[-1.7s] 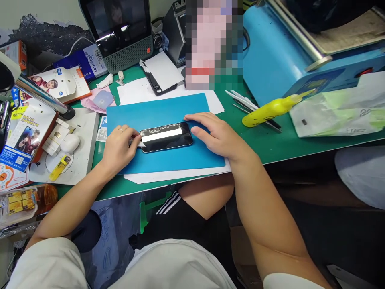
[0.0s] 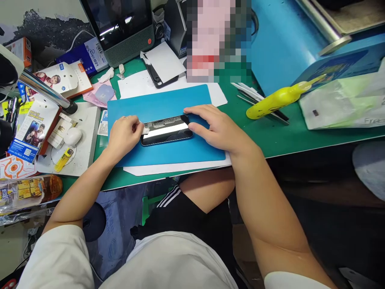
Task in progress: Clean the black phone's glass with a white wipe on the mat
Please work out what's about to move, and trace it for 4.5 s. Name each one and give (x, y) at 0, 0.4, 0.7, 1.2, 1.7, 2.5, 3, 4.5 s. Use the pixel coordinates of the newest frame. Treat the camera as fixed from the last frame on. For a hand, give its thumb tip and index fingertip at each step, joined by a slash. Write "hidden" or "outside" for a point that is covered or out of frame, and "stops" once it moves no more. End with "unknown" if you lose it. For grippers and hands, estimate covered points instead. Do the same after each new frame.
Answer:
white cleaning wipe: (143, 128) (145, 126) (153, 122) (159, 122) (160, 122) (182, 117) (184, 121) (185, 124)
left hand: (139, 126)/(134, 133) (147, 126)/(140, 126) (153, 121)/(146, 120) (159, 120)/(152, 119) (164, 119)/(155, 121) (182, 115)/(174, 115) (185, 118)/(178, 117) (186, 128)/(181, 109)
right hand: (188, 125)/(180, 112) (187, 126)/(179, 112) (186, 127)/(179, 113) (187, 127)/(179, 112) (187, 127)/(179, 112) (181, 142)/(185, 95) (183, 144)/(186, 94) (189, 139)/(177, 107)

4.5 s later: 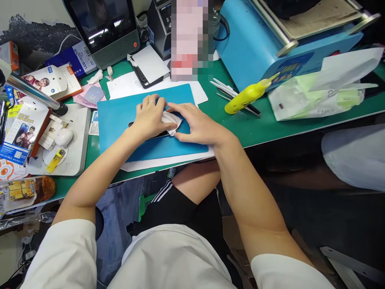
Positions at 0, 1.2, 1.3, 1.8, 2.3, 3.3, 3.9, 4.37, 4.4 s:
white cleaning wipe: (171, 122) (174, 122) (174, 121) (129, 130) (144, 133) (170, 123) (165, 123) (140, 126) (138, 126)
left hand: (173, 126)/(167, 108) (178, 129)/(170, 109) (177, 129)/(168, 108) (135, 136)/(123, 119) (146, 140)/(135, 119) (170, 147)/(180, 131) (165, 145)/(175, 130) (144, 144)/(152, 128) (142, 146)/(150, 129)
right hand: (176, 135)/(163, 107) (176, 136)/(163, 105) (177, 135)/(164, 105) (176, 135)/(164, 105) (173, 135)/(164, 107) (172, 138)/(162, 106) (169, 141)/(164, 103) (170, 138)/(165, 103) (170, 137)/(164, 103)

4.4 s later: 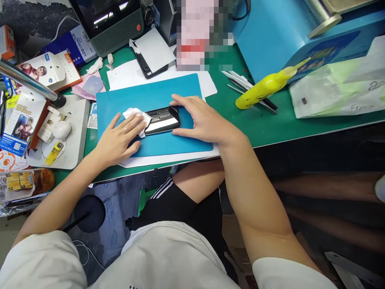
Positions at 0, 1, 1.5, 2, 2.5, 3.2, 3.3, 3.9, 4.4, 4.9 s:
white cleaning wipe: (137, 120) (169, 110) (133, 128) (130, 120) (162, 119) (150, 118) (146, 120) (104, 108) (107, 110) (121, 113)
left hand: (141, 142)/(150, 123) (175, 143)/(179, 114) (141, 156)/(144, 131) (143, 144)/(140, 119) (164, 151)/(172, 128) (147, 125)/(148, 118) (140, 119)/(143, 119) (135, 135)/(130, 111) (125, 124)/(123, 109) (119, 120)/(126, 117)
right hand: (171, 133)/(167, 95) (170, 136)/(167, 96) (170, 135)/(167, 98) (170, 133)/(167, 98) (169, 133)/(166, 97) (169, 134)/(166, 98) (169, 134)/(166, 98) (168, 134)/(166, 101) (167, 132)/(164, 105) (170, 133)/(164, 104)

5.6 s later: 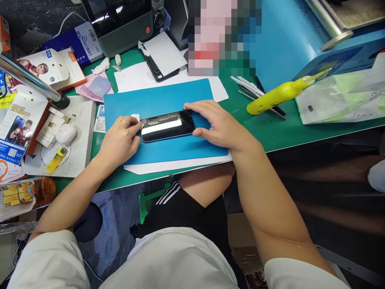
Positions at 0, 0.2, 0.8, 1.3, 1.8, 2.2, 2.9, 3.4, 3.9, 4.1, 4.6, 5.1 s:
white cleaning wipe: (135, 120) (135, 121) (138, 122) (141, 121) (147, 131) (151, 131) (190, 122) (190, 123) (177, 118) (185, 111) (167, 123) (167, 120)
left hand: (134, 134)/(144, 128) (134, 134)/(144, 130) (136, 131)/(144, 123) (137, 132)/(145, 123) (143, 140)/(148, 138) (149, 142)/(156, 136) (186, 136)/(189, 129) (185, 138)/(189, 130) (175, 131)/(178, 125) (183, 124)/(183, 121) (167, 137)/(171, 128) (167, 132)/(171, 126)

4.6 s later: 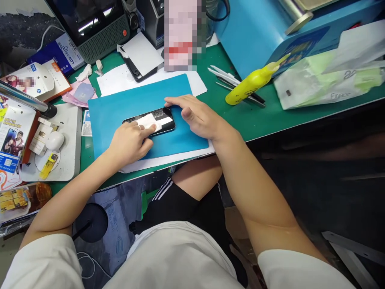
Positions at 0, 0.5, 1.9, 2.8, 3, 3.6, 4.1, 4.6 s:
white cleaning wipe: (148, 123) (148, 119) (163, 110) (119, 119) (126, 125) (130, 127) hidden hidden
left hand: (148, 137)/(154, 127) (148, 132)/(154, 125) (160, 121)/(163, 122) (119, 129)/(122, 130) (123, 135)/(126, 136) (131, 138)/(133, 142) (169, 124)/(172, 124) (171, 123)/(170, 122)
right hand: (184, 111)/(160, 101) (183, 111)/(160, 101) (184, 111)/(161, 100) (177, 116)/(161, 101) (176, 117)/(161, 101) (179, 113)/(160, 100) (182, 114)/(161, 104) (182, 112)/(161, 102)

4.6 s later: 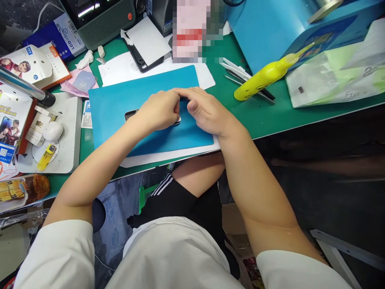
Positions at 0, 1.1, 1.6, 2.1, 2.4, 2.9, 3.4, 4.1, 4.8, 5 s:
left hand: (174, 117)/(173, 116) (126, 128)/(122, 109) (137, 139)/(127, 114) (136, 139)/(127, 114) (137, 138)/(126, 115) (137, 141)/(128, 115) (134, 139)/(129, 116) stops
right hand: (189, 104)/(165, 94) (174, 117)/(162, 98) (162, 124)/(155, 105) (130, 113)/(123, 119) (132, 114)/(125, 120) (131, 114)/(125, 120) (130, 113)/(127, 120) (123, 112)/(124, 119) stops

